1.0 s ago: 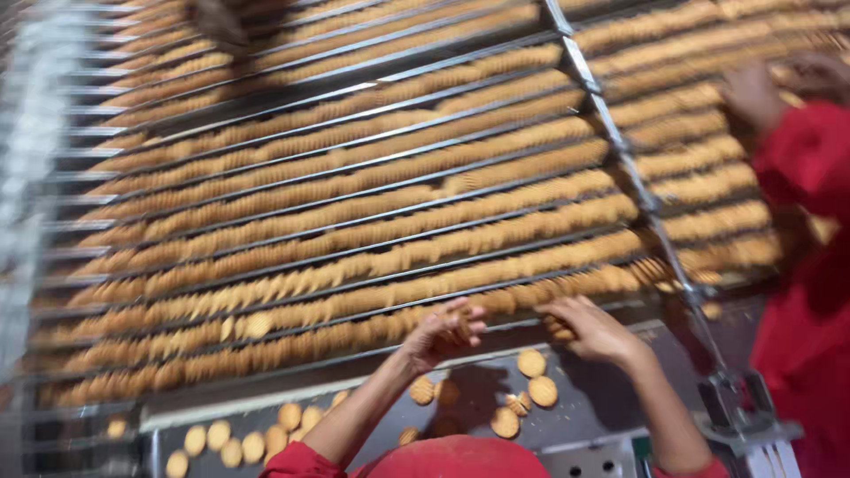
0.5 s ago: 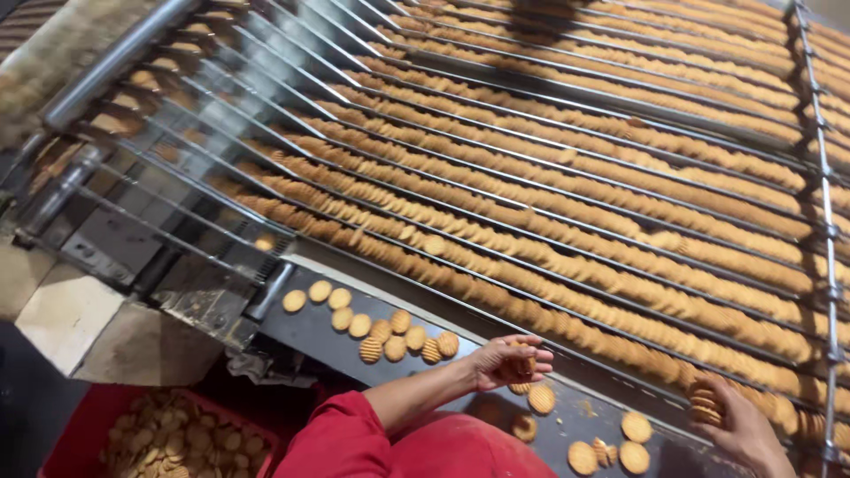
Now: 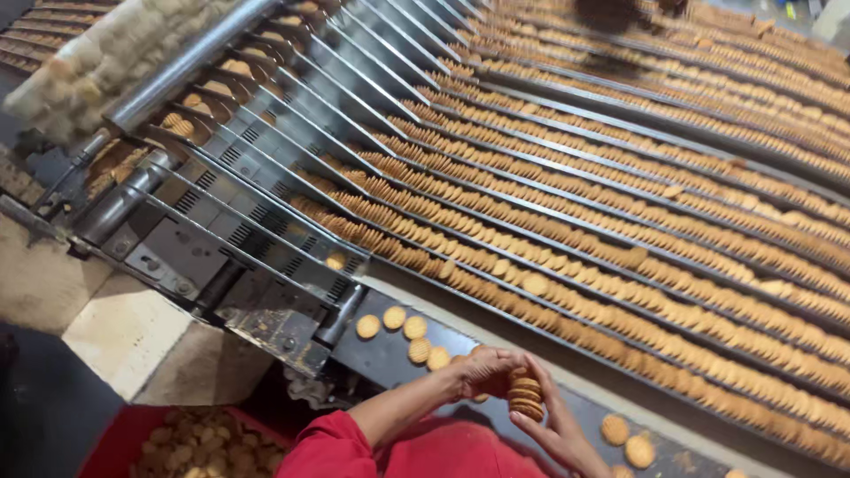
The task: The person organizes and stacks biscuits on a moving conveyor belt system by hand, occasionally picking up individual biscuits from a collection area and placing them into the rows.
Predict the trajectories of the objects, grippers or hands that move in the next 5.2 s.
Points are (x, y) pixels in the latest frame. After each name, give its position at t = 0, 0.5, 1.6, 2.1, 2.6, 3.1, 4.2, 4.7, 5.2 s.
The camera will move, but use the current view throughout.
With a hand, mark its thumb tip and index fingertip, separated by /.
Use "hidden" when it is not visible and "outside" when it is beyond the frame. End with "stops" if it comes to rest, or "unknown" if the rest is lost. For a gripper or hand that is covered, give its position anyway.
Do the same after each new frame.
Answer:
stack of brown biscuits: (526, 394) (401, 340) (541, 220) (584, 272) stops
short stack of ridged biscuits: hidden hidden hidden hidden hidden hidden (496, 362) (503, 366) (498, 340)
left hand: (523, 359)/(534, 366) (466, 311)/(473, 302) (500, 271)/(517, 274) (491, 277)/(504, 276) (474, 323)/(482, 321) (423, 346)/(427, 319) (457, 350)/(458, 342) (450, 358)/(454, 347) (449, 361)/(447, 352)
right hand: (511, 416)/(529, 359) (416, 397)/(439, 341) (527, 273)/(571, 268) (616, 370)/(666, 390) (560, 383)/(581, 378) (446, 334)/(460, 322) (487, 369)/(504, 358) (494, 374)/(509, 353) (494, 348)/(507, 324)

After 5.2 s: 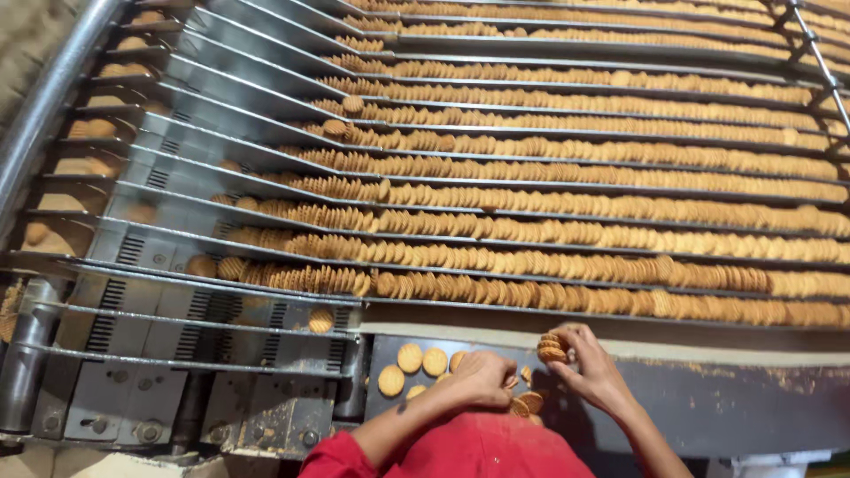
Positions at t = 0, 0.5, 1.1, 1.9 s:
short stack of ridged biscuits: (552, 348) (504, 216) (531, 172) (506, 168)
handful of golden biscuits: (509, 381) (380, 228) hidden hidden
left hand: (511, 389)/(503, 379) (379, 222)/(375, 209) (391, 146)/(375, 140) (420, 111)/(414, 98)
right hand: (552, 359)/(554, 327) (501, 225)/(497, 204) (527, 188)/(517, 161) (500, 184)/(491, 159)

